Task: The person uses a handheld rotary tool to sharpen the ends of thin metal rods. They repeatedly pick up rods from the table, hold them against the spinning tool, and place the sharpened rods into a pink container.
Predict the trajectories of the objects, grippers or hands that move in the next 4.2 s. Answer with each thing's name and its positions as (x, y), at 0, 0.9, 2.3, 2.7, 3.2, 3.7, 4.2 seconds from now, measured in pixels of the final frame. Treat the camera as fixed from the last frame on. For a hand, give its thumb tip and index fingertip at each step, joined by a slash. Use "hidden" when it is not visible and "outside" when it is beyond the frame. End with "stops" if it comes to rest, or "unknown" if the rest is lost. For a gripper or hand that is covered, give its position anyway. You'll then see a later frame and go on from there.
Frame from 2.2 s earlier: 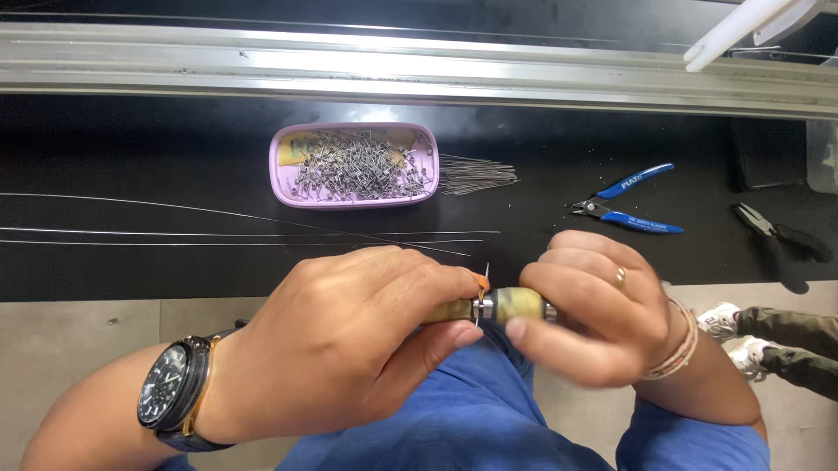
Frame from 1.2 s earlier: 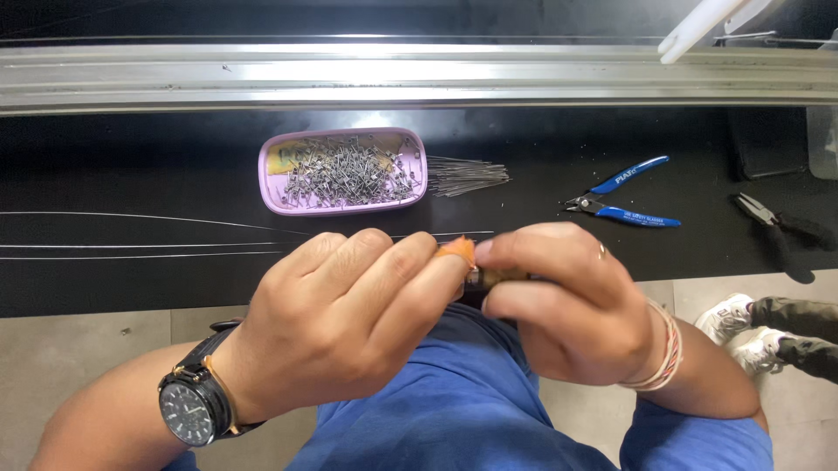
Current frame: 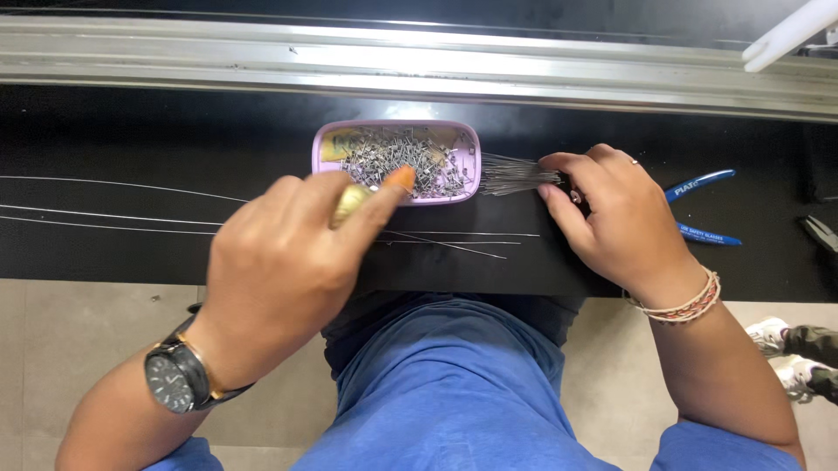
wooden-handled tool with metal pin: (350, 204) (441, 253) (511, 317) (509, 323) (500, 299) (504, 287) hidden
yellowish rotary tool with metal collar: (574, 195) (602, 200) (608, 318) (568, 318) (574, 308) (571, 302) (553, 294)
left hand: (346, 195)/(406, 171) (467, 265)/(476, 207) (519, 327)/(525, 290) (520, 333)/(525, 298) (528, 302)/(529, 299) (518, 290)/(531, 280) (514, 286)/(525, 268)
right hand: (545, 191)/(544, 167) (563, 183)/(561, 169) (593, 330)/(588, 286) (569, 341)/(573, 354) (613, 351)/(548, 291) (626, 322)/(544, 283) (552, 322)/(560, 282)

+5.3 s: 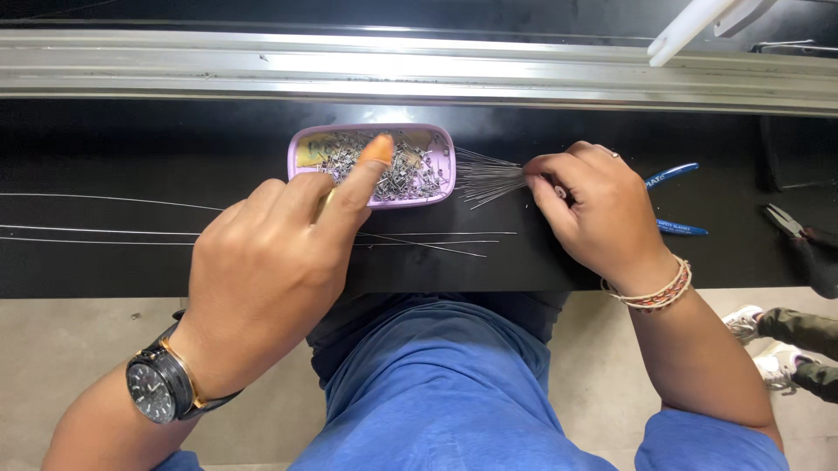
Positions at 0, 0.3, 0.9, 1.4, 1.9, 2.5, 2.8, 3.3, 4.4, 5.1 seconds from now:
wooden-handled tool with metal pin: (326, 200) (388, 257) (476, 331) (478, 322) (463, 334) (453, 283) (462, 287) (462, 279) (331, 205) (436, 305)
yellowish rotary tool with metal collar: (563, 192) (600, 199) (584, 256) (565, 317) (530, 331) (499, 305) (528, 297) (528, 291) (548, 194) (549, 228)
short thin metal rod: hidden hidden (512, 284) (496, 275) (494, 289) (471, 262) hidden hidden hidden hidden
left hand: (328, 187)/(381, 144) (422, 276)/(421, 205) (491, 350)/(509, 307) (480, 334)/(492, 296) (478, 352)/(488, 307) (462, 298)/(472, 279) (490, 286)/(484, 284) (481, 286)/(489, 273) (304, 200)/(393, 159) (468, 337)/(482, 263)
right hand: (538, 177)/(529, 176) (547, 171)/(544, 173) (532, 242)/(519, 249) (551, 332)/(548, 286) (528, 343)/(534, 356) (517, 334)/(492, 319) (571, 291)/(520, 319) (582, 288)/(520, 305) (523, 183)/(520, 183) (542, 234)/(514, 248)

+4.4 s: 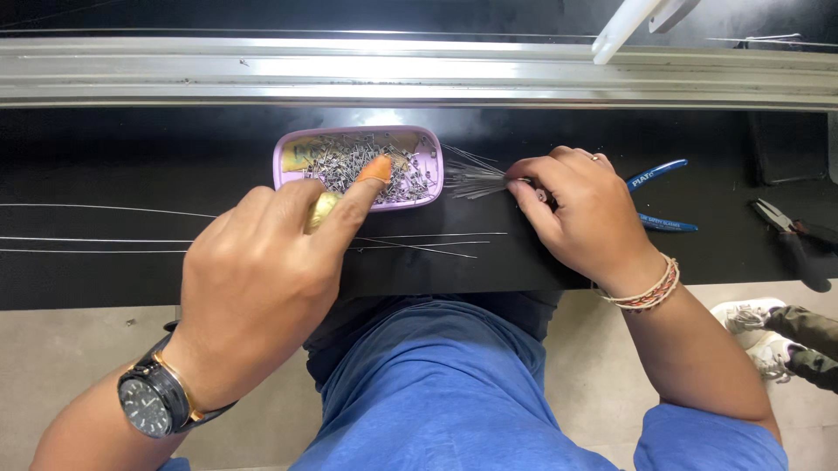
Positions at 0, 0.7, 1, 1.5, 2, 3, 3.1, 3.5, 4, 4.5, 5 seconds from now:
wooden-handled tool with metal pin: (322, 209) (429, 309) (451, 324) (458, 326) (455, 329) (454, 283) (453, 281) (454, 274) (463, 276) (339, 206) (377, 271)
yellowish rotary tool with metal collar: (541, 194) (542, 227) (543, 246) (545, 283) (494, 319) (518, 288) (519, 288) (519, 282) (515, 270) (543, 194) (591, 206)
left hand: (294, 204)/(383, 162) (462, 340)/(475, 265) (472, 351)/(494, 292) (463, 342)/(477, 299) (465, 346)/(472, 299) (467, 297)/(482, 275) (468, 289)/(480, 275) (474, 279)/(476, 268) (454, 274)/(449, 263) (335, 206)/(388, 181) (413, 285)/(414, 219)
right hand: (516, 182)/(513, 182) (535, 234)/(507, 249) (530, 245)/(498, 263) (537, 303)/(560, 280) (516, 344)/(512, 309) (560, 283)/(501, 291) (553, 304)/(497, 271) (564, 274)/(508, 293) (515, 295)/(515, 233) (517, 189)/(513, 170) (536, 176)/(533, 181)

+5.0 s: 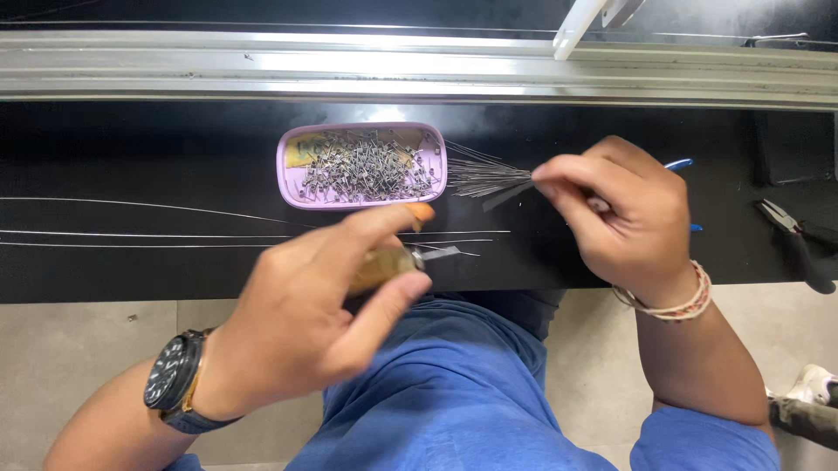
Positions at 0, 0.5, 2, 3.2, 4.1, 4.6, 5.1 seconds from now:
wooden-handled tool with metal pin: (384, 267) (456, 323) (449, 288) hidden (332, 205) (412, 287) (466, 329)
yellowish rotary tool with metal collar: (598, 204) hidden (500, 297) (520, 277) (551, 190) (614, 213) (582, 249)
short thin metal rod: (508, 195) (501, 284) (478, 250) hidden hidden hidden hidden
short thin metal rod: hidden hidden hidden hidden hidden (517, 228) (506, 290)
left hand: (419, 282)/(421, 215) (477, 350)/(496, 293) (463, 295)/(478, 280) (477, 269)/(475, 255) (341, 200)/(387, 159) (447, 310)/(455, 236) (485, 354)/(503, 305)
right hand: (543, 174)/(541, 179) (534, 249)/(508, 256) (500, 335)/(514, 289) (539, 296)/(516, 261) (526, 176)/(520, 174) (548, 189)/(547, 199) (523, 252)/(511, 265)

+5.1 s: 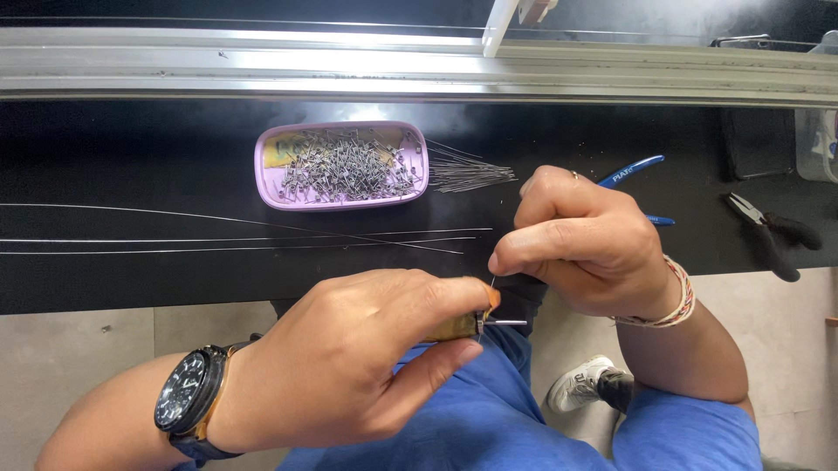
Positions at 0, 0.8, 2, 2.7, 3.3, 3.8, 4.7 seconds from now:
wooden-handled tool with metal pin: (453, 327) (447, 316) hidden (450, 270) (312, 209) (378, 274) (445, 311)
yellowish rotary tool with metal collar: (564, 246) (515, 304) (496, 277) (498, 262) (528, 189) (576, 200) (538, 283)
short thin metal rod: (491, 288) (473, 271) hidden hidden hidden hidden hidden
short thin metal rod: hidden hidden hidden hidden hidden (489, 196) (462, 265)
left hand: (472, 351)/(489, 302) (463, 338)/(468, 287) (449, 281)/(451, 260) (435, 273)/(439, 257) (283, 205)/(372, 162) (412, 292)/(416, 226) (453, 322)/(459, 284)
right hand: (507, 250)/(496, 263) (510, 342)/(527, 280) (520, 294)/(486, 307) (503, 285)/(493, 230) (504, 179)/(500, 179) (517, 177)/(514, 176) (532, 287)/(537, 265)

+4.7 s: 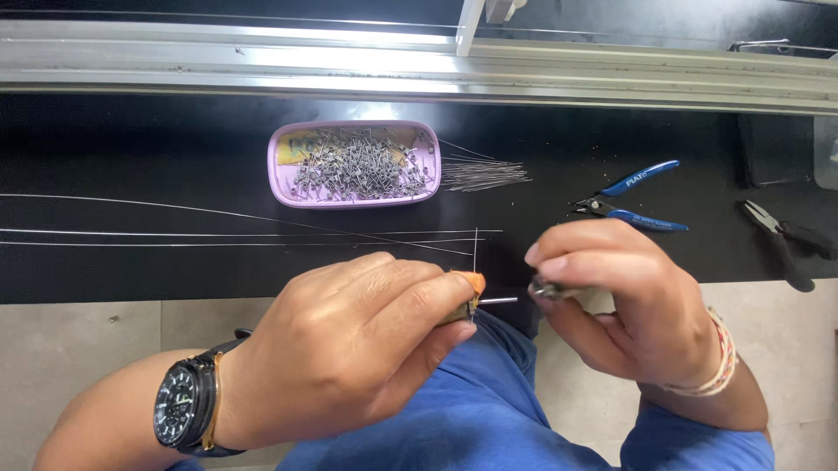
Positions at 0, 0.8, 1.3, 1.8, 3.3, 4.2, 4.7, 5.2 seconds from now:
wooden-handled tool with metal pin: (457, 313) (451, 297) (449, 277) (455, 271) hidden (387, 244) (441, 310) (461, 327)
yellowish rotary tool with metal collar: (550, 287) (526, 300) (518, 285) (521, 279) (542, 190) (570, 193) (571, 218) (571, 252)
short thin metal rod: (475, 267) (476, 257) (480, 246) hidden hidden hidden hidden hidden
left hand: (465, 323)/(472, 286) (468, 319)/(490, 291) (470, 295)/(476, 275) (484, 276)/(479, 266) (356, 203)/(369, 156) (416, 255)/(420, 193) (472, 342)/(492, 272) (481, 345)/(494, 303)
right hand: (543, 290)/(549, 268) (554, 315)/(516, 297) (544, 299)/(505, 261) (565, 282)/(501, 267) (516, 179)/(511, 180) (527, 169)/(521, 167) (534, 228)/(516, 230) (532, 247)/(560, 224)

